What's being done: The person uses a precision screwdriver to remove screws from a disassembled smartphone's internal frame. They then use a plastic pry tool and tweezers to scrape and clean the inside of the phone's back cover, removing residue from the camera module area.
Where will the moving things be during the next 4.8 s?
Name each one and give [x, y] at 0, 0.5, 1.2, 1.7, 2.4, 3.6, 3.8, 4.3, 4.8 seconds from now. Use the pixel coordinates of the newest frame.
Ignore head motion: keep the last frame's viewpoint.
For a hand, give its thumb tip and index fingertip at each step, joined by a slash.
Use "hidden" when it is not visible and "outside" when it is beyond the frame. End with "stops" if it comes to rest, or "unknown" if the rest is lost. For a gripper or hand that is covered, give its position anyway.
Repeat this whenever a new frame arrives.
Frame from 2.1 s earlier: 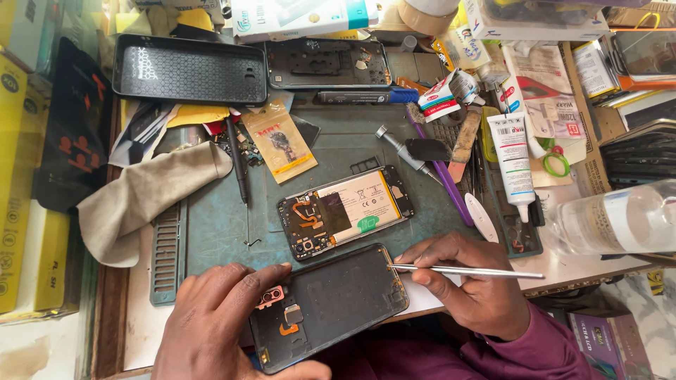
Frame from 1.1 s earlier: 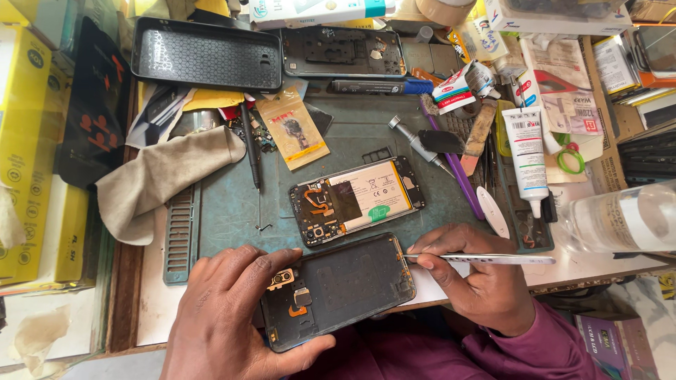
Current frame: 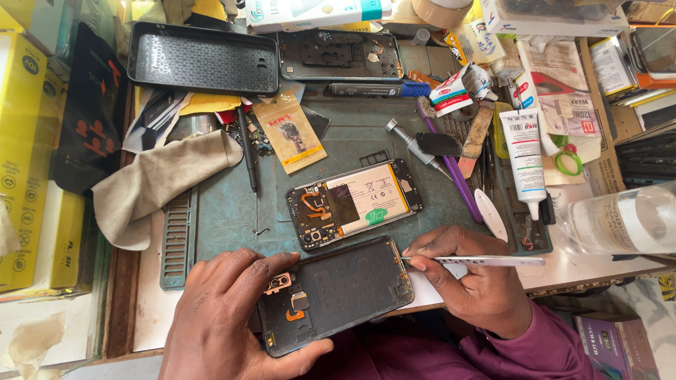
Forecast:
metal tweezers: [473, 261] [473, 261] [464, 244] [464, 248] [465, 247] [467, 247] [466, 249] [461, 251] [459, 252]
right hand: [417, 261]/[426, 258] [416, 263]/[428, 261] [411, 248]/[415, 239] [410, 249]/[416, 240] [412, 249]/[417, 242] [412, 250]/[418, 243] [411, 250]/[417, 244] stops

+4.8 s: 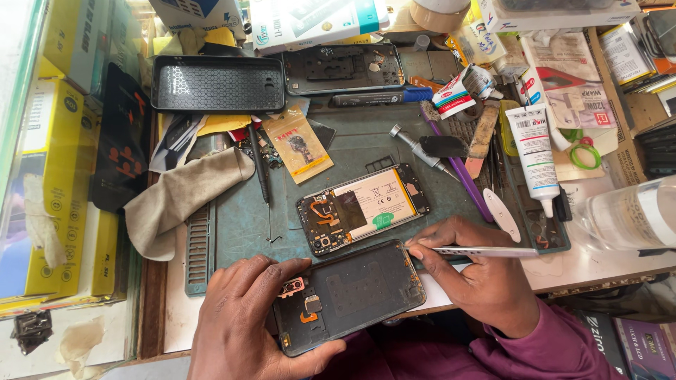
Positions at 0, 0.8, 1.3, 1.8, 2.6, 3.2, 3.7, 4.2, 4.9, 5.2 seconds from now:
black phone back cover: [350, 296] [348, 296] [350, 299] [359, 273] [344, 286] [350, 288] [363, 291] [364, 292] [362, 286] [362, 286]
metal tweezers: [472, 251] [472, 245] [472, 251] [462, 252] [457, 247] [461, 237] [487, 253] [486, 257] [475, 265] [470, 260]
left hand: [337, 351]/[298, 266] [338, 348]/[302, 264] [343, 349]/[303, 270] [303, 286]/[311, 259] [334, 336]/[300, 259] [335, 331]/[304, 255] [350, 329]/[327, 254] [356, 335]/[326, 257] [353, 331]/[325, 251] [354, 331]/[325, 249]
right hand: [420, 252]/[426, 245] [418, 250]/[425, 244] [420, 251]/[422, 239] [441, 239]/[436, 224] [410, 245]/[406, 224] [417, 246]/[415, 231] [439, 254]/[439, 232] [447, 256]/[445, 238] [434, 260]/[437, 249] [431, 254]/[435, 244]

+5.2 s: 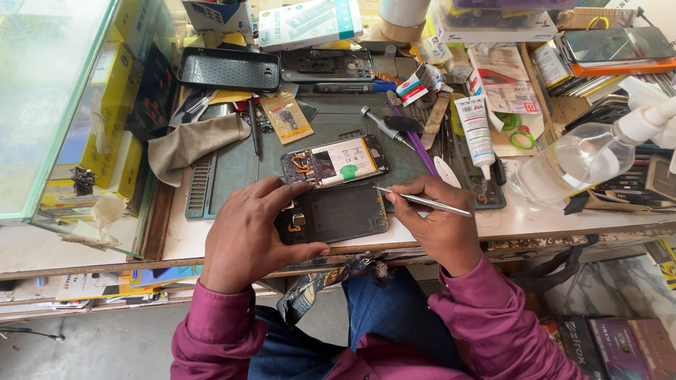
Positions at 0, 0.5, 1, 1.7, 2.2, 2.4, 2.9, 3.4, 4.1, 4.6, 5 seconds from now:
metal tweezers: [424, 202] [425, 200] [426, 201] [432, 205] stops
right hand: [393, 198]/[396, 190] [393, 197]/[395, 190] [392, 197]/[395, 191] [396, 206]/[400, 199] [395, 205]/[399, 199] [395, 204]/[400, 198] [397, 205]/[402, 198] [397, 212]/[402, 208] stops

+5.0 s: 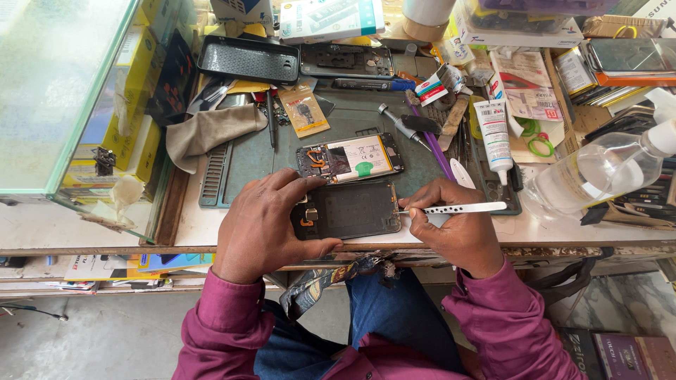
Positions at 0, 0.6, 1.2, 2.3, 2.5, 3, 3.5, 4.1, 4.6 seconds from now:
metal tweezers: [452, 209] [457, 190] [447, 194] [447, 195] [446, 196] [447, 196] [446, 200] [450, 190] [445, 188]
right hand: [412, 212]/[419, 211] [421, 198]/[421, 199] [407, 203]/[410, 208] [408, 204]/[412, 209] [408, 203]/[412, 208] [407, 204]/[411, 209] [405, 207]/[412, 210] [418, 193]/[419, 180] [408, 189]/[410, 188]

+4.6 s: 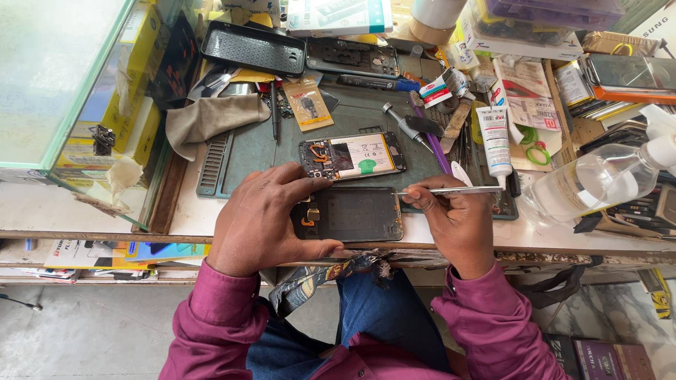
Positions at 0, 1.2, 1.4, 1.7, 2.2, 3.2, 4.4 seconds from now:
black phone back cover: [348, 214] [350, 212] [350, 210] [351, 214] [365, 209] [373, 214] [372, 213]
metal tweezers: [448, 191] [457, 197] [437, 229] [435, 229] [453, 208] [385, 231] [385, 239]
left hand: [340, 254]/[322, 181] [340, 253]/[324, 178] [344, 257]/[325, 175] [335, 269]/[332, 171] [340, 261]/[315, 174] [339, 260]/[311, 191] [340, 257]/[315, 187]
right hand: [411, 190]/[412, 189] [422, 200]/[422, 189] [406, 235]/[403, 217] [399, 226]/[401, 208] [418, 197]/[422, 185] [355, 239]/[350, 226] [349, 245]/[345, 237]

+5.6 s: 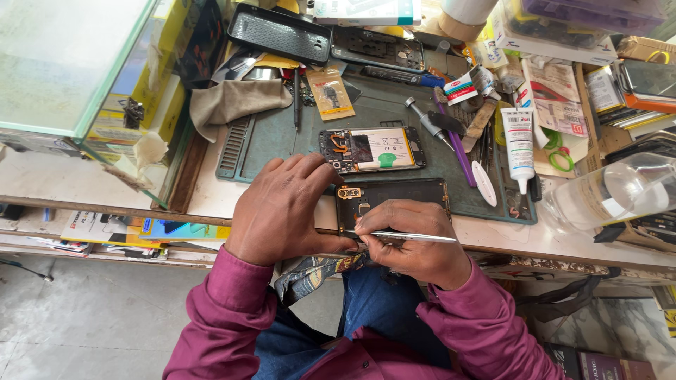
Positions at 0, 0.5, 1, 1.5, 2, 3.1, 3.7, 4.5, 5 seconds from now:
metal tweezers: [402, 235] [402, 233] [402, 234] [402, 235] [402, 236] [400, 236] [401, 236] [406, 201] [404, 205]
left hand: [354, 252]/[336, 176] [353, 251]/[334, 177] [354, 251]/[333, 179] [353, 251]/[332, 180] [352, 249]/[334, 178] [351, 250]/[332, 177] [351, 250]/[331, 180] [354, 260]/[333, 182] [357, 264]/[321, 192]
right hand: [366, 237]/[364, 227] [367, 237]/[362, 227] [366, 238]/[363, 228] [365, 239]/[363, 231] [365, 241]/[363, 232] [364, 236]/[362, 227] [365, 237]/[360, 227] [370, 200]/[374, 189] [371, 204]/[372, 192]

